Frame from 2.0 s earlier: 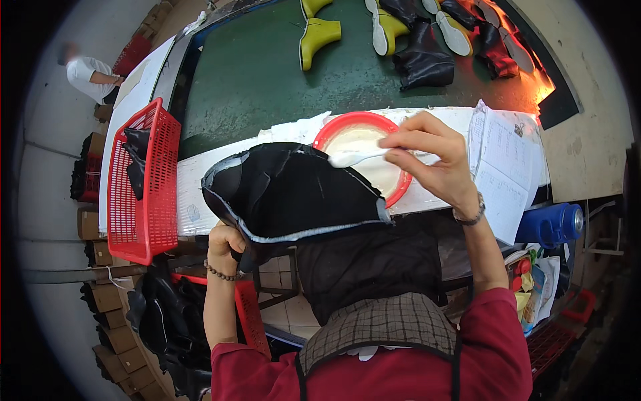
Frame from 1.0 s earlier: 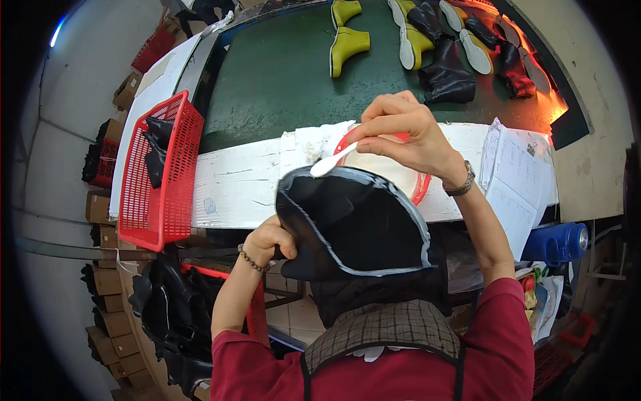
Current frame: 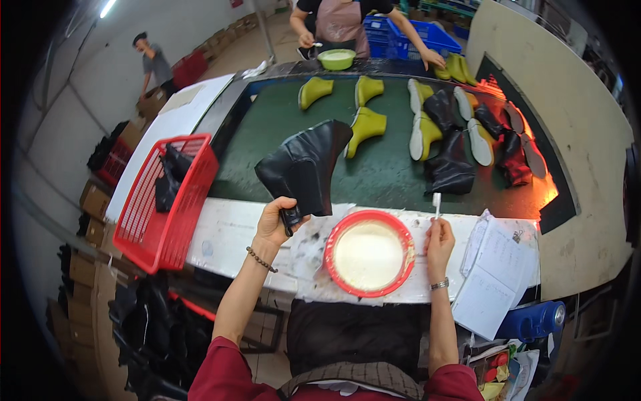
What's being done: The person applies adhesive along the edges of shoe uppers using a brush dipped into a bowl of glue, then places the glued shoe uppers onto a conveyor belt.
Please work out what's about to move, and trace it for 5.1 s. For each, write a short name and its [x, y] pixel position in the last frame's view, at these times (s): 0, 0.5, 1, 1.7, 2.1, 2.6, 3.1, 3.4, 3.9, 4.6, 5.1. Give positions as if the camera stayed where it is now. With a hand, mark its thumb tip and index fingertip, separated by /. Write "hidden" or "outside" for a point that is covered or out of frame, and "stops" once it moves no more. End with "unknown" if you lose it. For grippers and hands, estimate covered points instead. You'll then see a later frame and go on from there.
white and purple toothbrush: [438, 213] [435, 217] [440, 213] [437, 213] [433, 215] [406, 246] [412, 254] [410, 252] [383, 254] [371, 239] [331, 267]
black leather boot upper: [303, 168] [392, 103] [405, 152] stops
black leather boot upper: [165, 190] [165, 190] [165, 190] [171, 167] [162, 188] [272, 250] [262, 256] [287, 286] [309, 288] [306, 224] [315, 201]
left hand: [291, 201]/[298, 194] [375, 127]/[380, 116] [287, 132]/[296, 120] [178, 170]/[170, 160] [165, 152]/[149, 135] [290, 245]/[264, 204] [259, 229]/[254, 209] [308, 270]/[307, 265] [323, 263]/[322, 259] [289, 181]/[288, 176] [308, 235]/[293, 175]
right hand: [437, 222]/[431, 222] [434, 228]/[429, 227] [440, 225]/[435, 221] [436, 228]/[434, 223] [430, 227]/[427, 224] [414, 249]/[415, 243] [419, 263]/[421, 257] [418, 256]/[419, 249] [391, 259]/[391, 250] [344, 262]/[353, 227] [327, 252]/[325, 236]

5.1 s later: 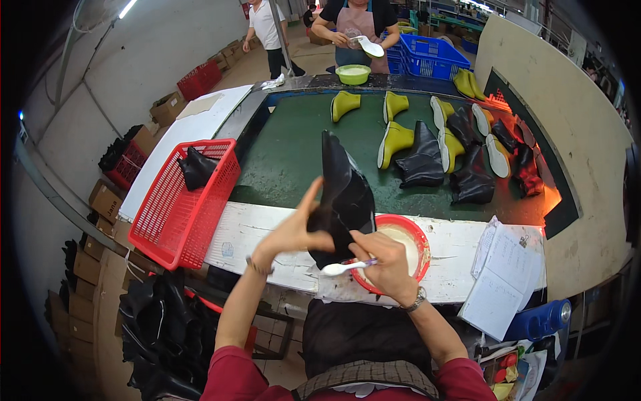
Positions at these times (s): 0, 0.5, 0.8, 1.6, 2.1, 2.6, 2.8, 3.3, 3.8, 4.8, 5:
white and purple toothbrush: [356, 265] [369, 271] [423, 240] [413, 238] [406, 255] [389, 270] [382, 284] [412, 258] [393, 245] [404, 251] [402, 246]
black leather boot upper: [343, 204] [329, 220] [309, 229] [358, 239] [355, 237] [339, 215] [340, 209] [299, 230] [303, 269] [328, 283] [339, 285]
left hand: [332, 236]/[318, 182] [340, 263]/[307, 224] [310, 265]/[289, 230] [336, 282]/[330, 249] [335, 275]/[321, 241] [328, 253]/[303, 225] [331, 244]/[308, 220] [271, 271]/[271, 267] [262, 274]/[266, 269] [284, 310]/[299, 280] [285, 312]/[301, 283]
right hand: [352, 251]/[351, 235] [357, 259]/[354, 248] [422, 247]/[428, 239] [421, 245]/[422, 237] [415, 255]/[417, 247] [401, 272]/[401, 261] [392, 286]/[392, 277] [419, 260]/[423, 259] [404, 250]/[406, 241] [409, 253]/[408, 246] [410, 248]/[408, 241]

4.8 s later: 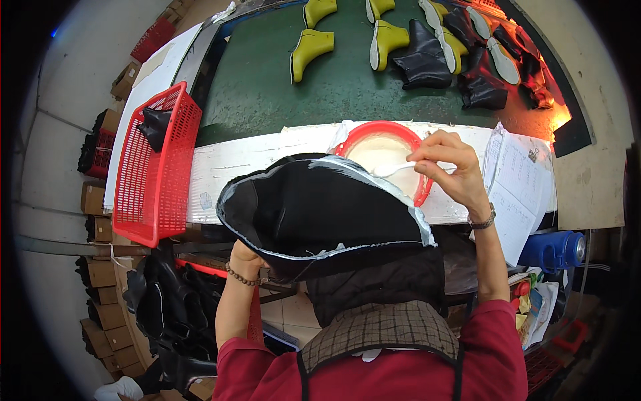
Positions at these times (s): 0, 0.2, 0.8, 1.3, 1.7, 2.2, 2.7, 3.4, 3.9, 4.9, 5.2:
white and purple toothbrush: [409, 165] [405, 159] [379, 154] [386, 136] [445, 111] [436, 117] [457, 116] [451, 116] [443, 111] [462, 114] [459, 115]
black leather boot upper: [320, 216] [334, 215] [358, 225] [351, 206] [320, 70] [407, 13] stops
black leather boot upper: [154, 127] [154, 127] [154, 127] [154, 127] [154, 127] [154, 127] [154, 127] [146, 131] [143, 164] [234, 187] [235, 178]
left hand: [278, 256]/[288, 216] [280, 258]/[291, 219] [300, 266]/[317, 247] [293, 251]/[321, 229] [302, 114]/[329, 100] [383, 15]/[377, 10] [161, 81]/[162, 71] [114, 141]/[108, 140] [122, 144]/[120, 117] [236, 172]/[219, 165] [242, 170]/[221, 162]
right hand: [415, 168]/[412, 159] [415, 162]/[413, 153] [395, 156]/[391, 145] [400, 133]/[396, 123] [445, 122]/[443, 121] [432, 130]/[433, 126] [450, 126]/[448, 124] [438, 125]/[440, 120] [437, 125]/[440, 120] [452, 130]/[453, 128] [450, 129]/[450, 129]

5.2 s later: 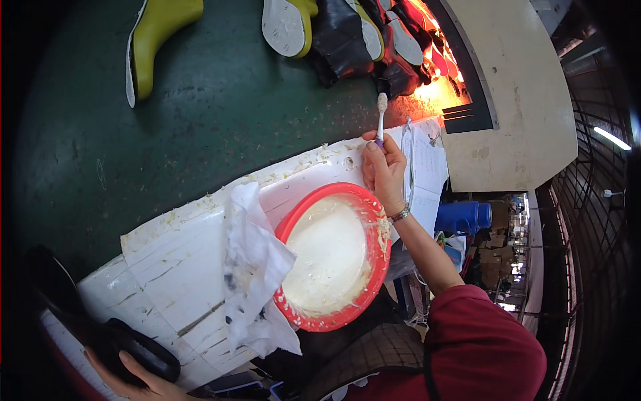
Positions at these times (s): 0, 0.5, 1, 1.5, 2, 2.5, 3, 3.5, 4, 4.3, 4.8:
white and purple toothbrush: [381, 122] [383, 128] [368, 224] [408, 251] [378, 241] [375, 216] [390, 228] [404, 240] [392, 304] [399, 282] [376, 325]
black leather boot upper: [105, 331] [95, 330] [286, 364] [332, 359] [265, 397] [170, 329] [175, 359] [296, 343] [294, 383] [319, 392] [295, 392]
right hand: [369, 142]/[364, 138] [386, 152]/[371, 143] [378, 224]/[379, 216] [409, 252]/[417, 243] [387, 246]/[386, 238] [385, 222]/[385, 215] [398, 233]/[398, 221] [406, 247]/[417, 233] [398, 293]/[406, 292] [406, 281]/[414, 271] [390, 313]/[388, 307]

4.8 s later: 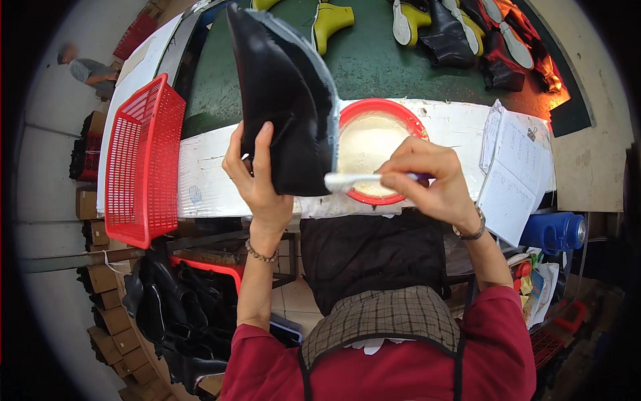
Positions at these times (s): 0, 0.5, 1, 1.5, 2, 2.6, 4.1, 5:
white and purple toothbrush: [373, 179] [395, 134] [392, 137] [371, 136] [362, 142] [427, 125] [442, 144] [442, 144]
black leather boot upper: [287, 110] [289, 184] [308, 197] [339, 202] [336, 205] [267, 153] [544, 86] [521, 68]
left hand: [285, 158]/[263, 124] [247, 234]/[256, 208] [245, 239]/[261, 191] [282, 241]/[302, 218] [279, 244]/[296, 222] [245, 224]/[266, 184] [274, 171]/[280, 165] [268, 168]/[272, 167]
right hand: [389, 180]/[388, 170] [411, 135]/[409, 126] [404, 139]/[400, 127] [386, 140]/[379, 127] [376, 142]/[370, 126] [433, 133]/[427, 125] [553, 107]/[539, 97] [519, 127]/[522, 115]

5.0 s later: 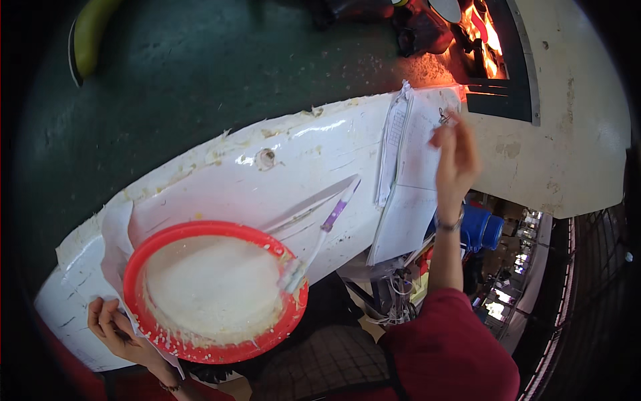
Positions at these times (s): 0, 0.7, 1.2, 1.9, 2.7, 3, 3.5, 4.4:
white and purple toothbrush: [324, 233] [345, 177] [361, 135] [317, 183] [275, 308] [272, 306] [304, 393] outside
black leather boot upper: hidden hidden hidden hidden [114, 329] [125, 366] [222, 394] [110, 357]
left hand: [111, 309]/[112, 300] [123, 288]/[121, 284] unknown
right hand: [444, 131]/[450, 110] [368, 176]/[369, 153] [351, 132]/[333, 137] [321, 171]/[310, 179] [302, 257]/[298, 243] [287, 258]/[283, 249] [318, 318]/[312, 327] [209, 382]/[182, 362]

